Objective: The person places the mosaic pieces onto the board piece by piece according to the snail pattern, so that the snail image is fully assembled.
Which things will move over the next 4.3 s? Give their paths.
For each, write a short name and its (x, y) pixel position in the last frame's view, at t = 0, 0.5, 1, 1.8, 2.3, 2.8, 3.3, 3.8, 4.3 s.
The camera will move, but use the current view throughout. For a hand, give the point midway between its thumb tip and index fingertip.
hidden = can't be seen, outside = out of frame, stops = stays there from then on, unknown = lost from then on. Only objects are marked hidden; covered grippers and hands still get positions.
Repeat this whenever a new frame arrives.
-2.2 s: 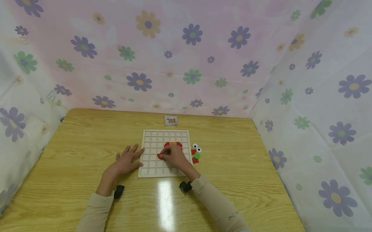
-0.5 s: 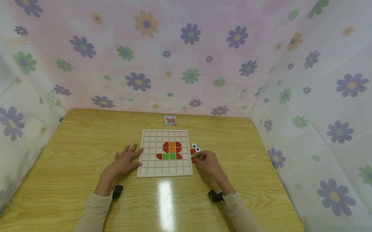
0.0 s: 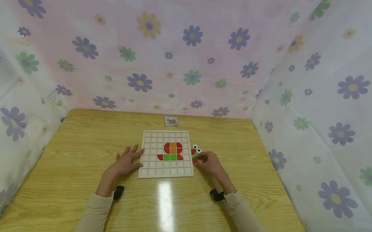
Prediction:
green square tile: (196, 156) (195, 155) (196, 155) (196, 152) (185, 151) (173, 152) (164, 150) (160, 151) (160, 151)
right hand: (199, 162) (200, 158) (200, 157) (199, 153) (189, 151) (177, 151) (167, 149) (164, 149) (163, 150)

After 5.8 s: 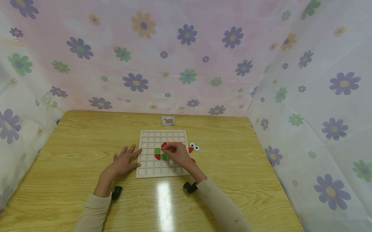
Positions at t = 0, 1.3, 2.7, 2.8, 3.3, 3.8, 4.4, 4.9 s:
red quarter-circle tile: (193, 160) (197, 163) (191, 156) (190, 155) (181, 151) (174, 147) (165, 145) (159, 144)
right hand: (166, 152) (199, 165) (194, 157) (193, 156) (185, 151) (177, 148) (168, 145) (162, 143)

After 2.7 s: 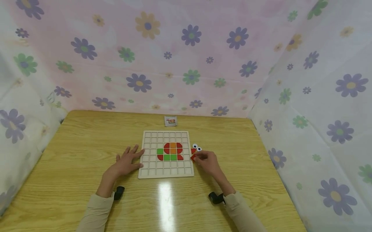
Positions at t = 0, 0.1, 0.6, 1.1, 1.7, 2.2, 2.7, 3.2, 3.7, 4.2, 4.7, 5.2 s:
red quarter-circle tile: (194, 157) (193, 156) (183, 152) (176, 148) (168, 146) (162, 144) stops
right hand: (197, 158) (196, 157) (188, 152) (180, 149) (171, 146) (164, 144) (163, 144) (163, 144) (162, 146) (162, 146) (161, 146) (164, 145)

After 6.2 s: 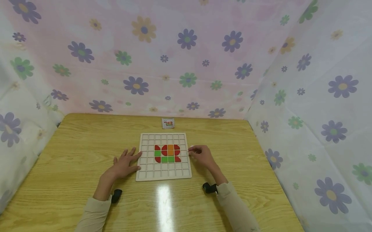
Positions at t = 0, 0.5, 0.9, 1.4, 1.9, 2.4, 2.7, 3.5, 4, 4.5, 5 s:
red quarter-circle tile: (191, 152) (191, 152) (192, 153) (192, 154) (193, 155) (186, 153) (175, 153) (151, 145) stops
right hand: (191, 152) (195, 154) (193, 155) (194, 156) (196, 157) (189, 155) (178, 154) (154, 146) stops

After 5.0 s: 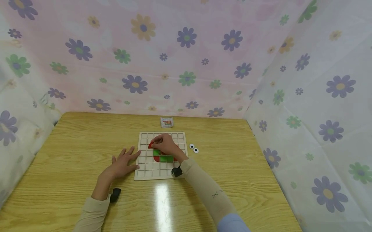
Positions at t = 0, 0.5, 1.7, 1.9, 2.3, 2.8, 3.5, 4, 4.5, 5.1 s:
round eye tile: (196, 150) (196, 150) (196, 150) (196, 150) (196, 150) (197, 151) (191, 151) (177, 149) (165, 143) (158, 141)
right hand: (154, 145) (153, 145) (168, 140) (181, 141) (198, 149) (199, 152) (195, 150) (182, 148) (168, 141) (162, 140)

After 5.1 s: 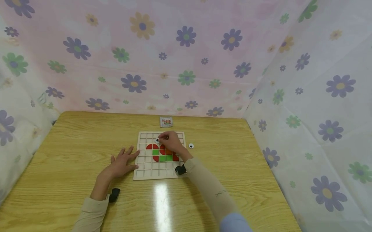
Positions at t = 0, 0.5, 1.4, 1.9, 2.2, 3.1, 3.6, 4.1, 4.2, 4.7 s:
round eye tile: (191, 146) (191, 146) (191, 146) (191, 146) (191, 146) (191, 147) (191, 147) (192, 146) (192, 147) (183, 144)
right hand: (161, 140) (160, 139) (160, 140) (168, 138) (184, 138) (194, 147) (194, 147) (195, 147) (196, 147) (188, 143)

